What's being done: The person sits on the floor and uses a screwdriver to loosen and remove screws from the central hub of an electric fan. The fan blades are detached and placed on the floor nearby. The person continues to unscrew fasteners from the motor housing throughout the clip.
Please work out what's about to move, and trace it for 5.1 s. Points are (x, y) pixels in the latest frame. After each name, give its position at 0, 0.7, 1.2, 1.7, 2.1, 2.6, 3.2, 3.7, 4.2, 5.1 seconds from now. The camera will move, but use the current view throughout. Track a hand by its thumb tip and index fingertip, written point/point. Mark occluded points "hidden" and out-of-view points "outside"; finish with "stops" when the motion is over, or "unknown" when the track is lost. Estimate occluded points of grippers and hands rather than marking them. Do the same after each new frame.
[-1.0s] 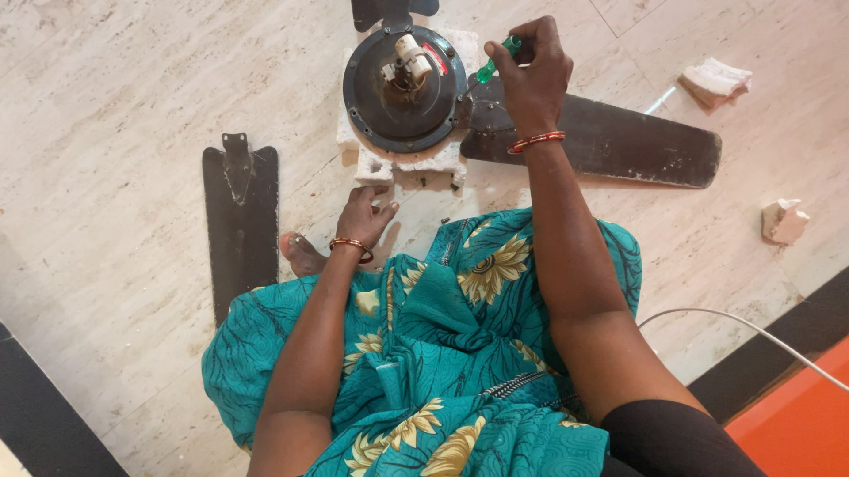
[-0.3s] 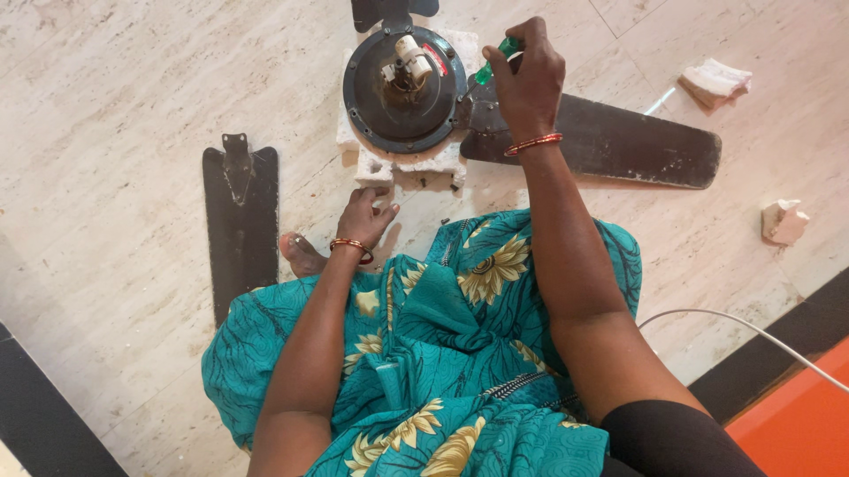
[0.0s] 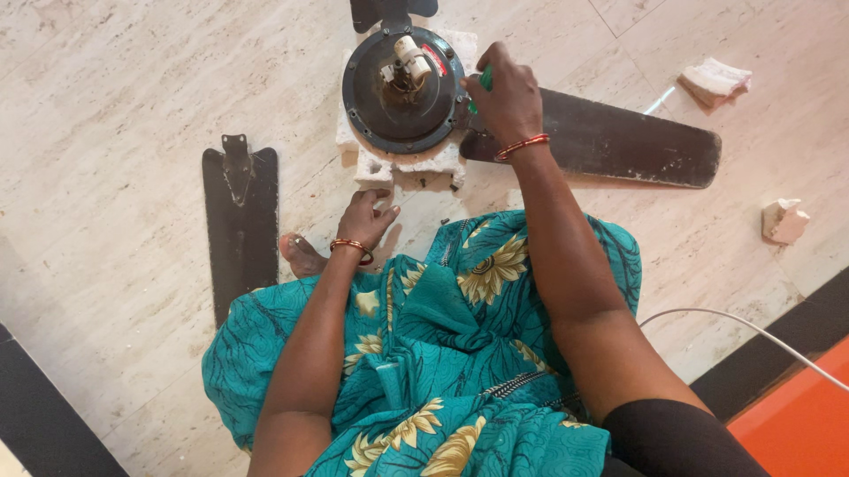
green-handled screwdriver: (479, 93) (488, 155) (486, 162) stops
right hand: (464, 79)/(485, 71) (454, 90)/(465, 84) (458, 102)/(466, 99) stops

